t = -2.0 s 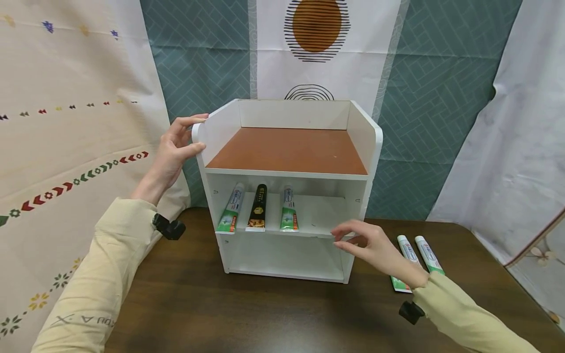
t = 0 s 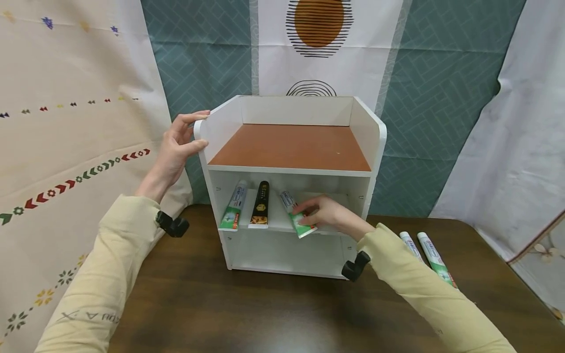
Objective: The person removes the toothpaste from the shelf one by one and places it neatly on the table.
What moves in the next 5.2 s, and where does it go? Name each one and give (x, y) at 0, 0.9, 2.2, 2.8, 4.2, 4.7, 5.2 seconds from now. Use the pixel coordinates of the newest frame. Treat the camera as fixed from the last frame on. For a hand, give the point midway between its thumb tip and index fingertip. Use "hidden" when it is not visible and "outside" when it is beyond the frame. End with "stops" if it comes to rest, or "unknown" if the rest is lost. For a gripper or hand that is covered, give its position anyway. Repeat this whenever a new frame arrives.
green and white toothpaste tube: (297, 215) (333, 244) (425, 257) (422, 260) hidden (460, 262) (459, 263)
right hand: (294, 219) (349, 251) (445, 264) (432, 271) unknown

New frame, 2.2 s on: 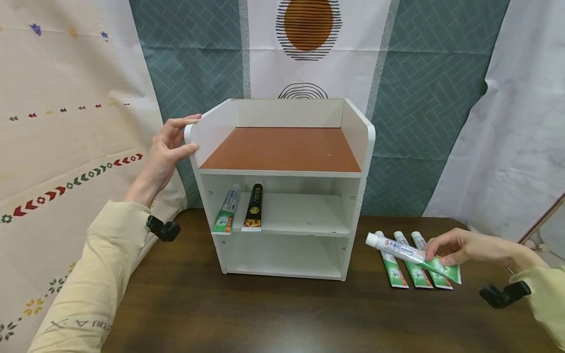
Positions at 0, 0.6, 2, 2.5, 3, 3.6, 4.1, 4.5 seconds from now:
green and white toothpaste tube: (413, 256) (411, 259) hidden (450, 260) (449, 261) (450, 261) (450, 262) (445, 260)
right hand: (435, 262) (424, 270) unknown

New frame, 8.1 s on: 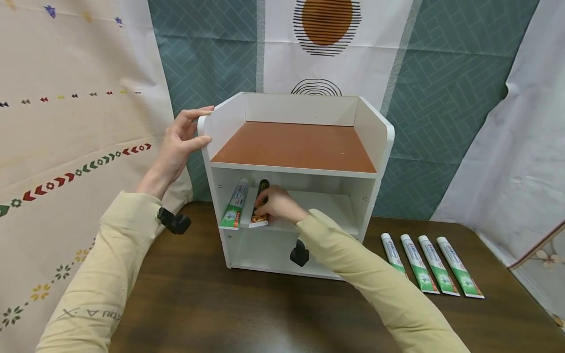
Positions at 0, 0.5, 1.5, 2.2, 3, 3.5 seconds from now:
black toothpaste tube: (260, 203) (266, 207) (294, 231) (337, 251) (405, 261) (427, 258)
right hand: (252, 211) (259, 214) (306, 241) (354, 258) (426, 267) (450, 266)

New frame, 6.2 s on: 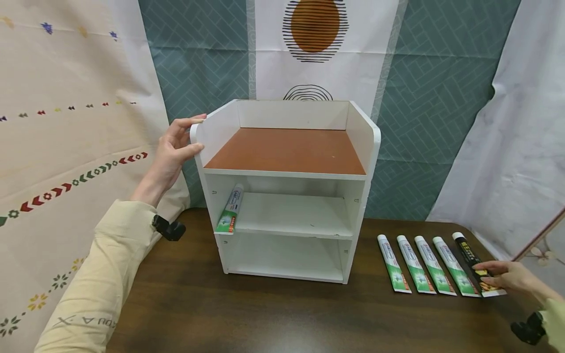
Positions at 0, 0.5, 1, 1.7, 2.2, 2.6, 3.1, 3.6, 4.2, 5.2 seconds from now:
black toothpaste tube: hidden (470, 263) (470, 263) (472, 263) (466, 263) (447, 262) stops

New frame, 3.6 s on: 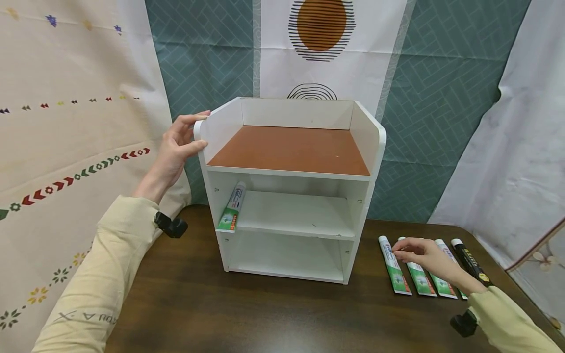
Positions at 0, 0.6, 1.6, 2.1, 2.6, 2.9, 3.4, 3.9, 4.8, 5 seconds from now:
green and white toothpaste tube: (232, 208) (232, 208) (232, 208) (232, 208) (230, 207) (229, 211) (230, 211) (238, 214) (267, 220) (274, 224)
right hand: (395, 253) (373, 254) (280, 221) (240, 212) (224, 212) (221, 214) (222, 215) (230, 218) (270, 227) (278, 232)

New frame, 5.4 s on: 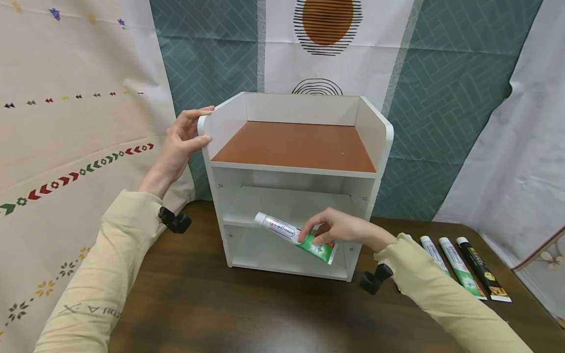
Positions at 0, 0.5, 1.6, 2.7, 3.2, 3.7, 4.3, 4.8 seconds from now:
green and white toothpaste tube: (297, 236) (328, 255) (415, 268) (419, 266) (457, 268) (491, 268) (505, 272) (507, 274)
right hand: (304, 243) (339, 260) (429, 273) (419, 272) (457, 274) (488, 278) (505, 279) (510, 280)

